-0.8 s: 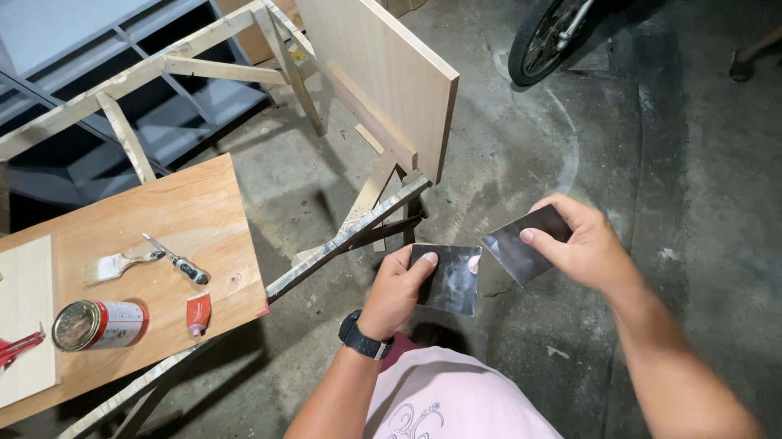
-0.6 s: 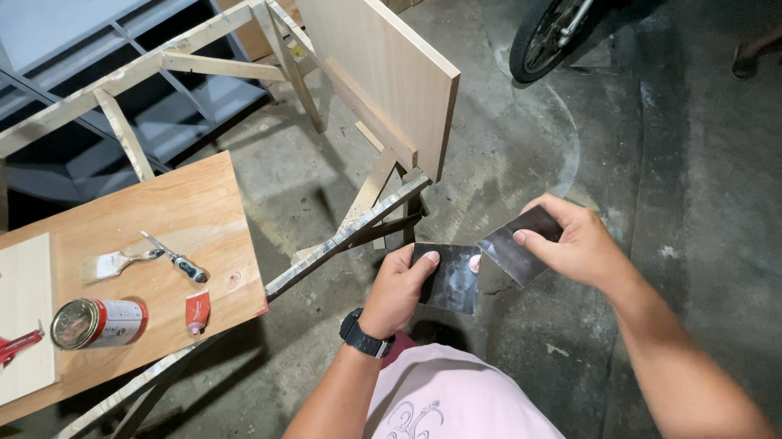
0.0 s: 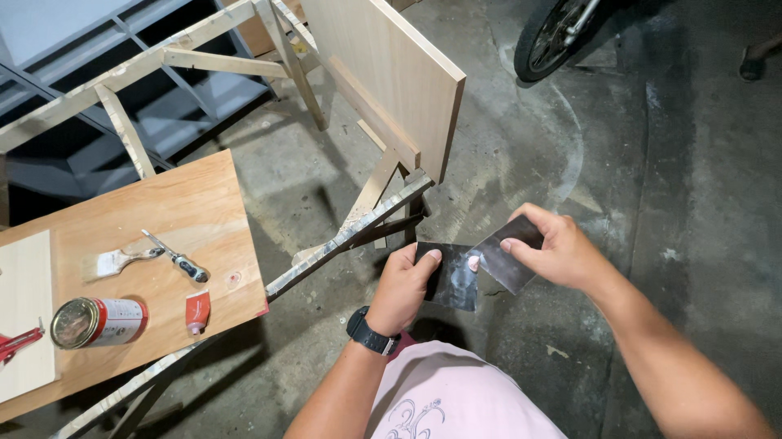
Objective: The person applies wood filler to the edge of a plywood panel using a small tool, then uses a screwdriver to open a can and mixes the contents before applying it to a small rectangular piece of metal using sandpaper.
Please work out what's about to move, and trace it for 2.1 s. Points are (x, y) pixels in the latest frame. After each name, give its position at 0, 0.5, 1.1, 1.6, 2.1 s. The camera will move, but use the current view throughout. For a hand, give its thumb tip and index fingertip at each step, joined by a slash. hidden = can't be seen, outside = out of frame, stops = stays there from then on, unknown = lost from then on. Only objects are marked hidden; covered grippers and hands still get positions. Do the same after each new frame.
rectangular metal scraper: (510, 254) (506, 252) (491, 258) stops
left hand: (437, 252)/(444, 257) (425, 249)/(431, 254) (422, 247)/(428, 252) (427, 244)/(432, 246) (430, 246)/(434, 250)
right hand: (511, 249)/(507, 231) (506, 256)/(501, 245) (505, 272)/(473, 263) stops

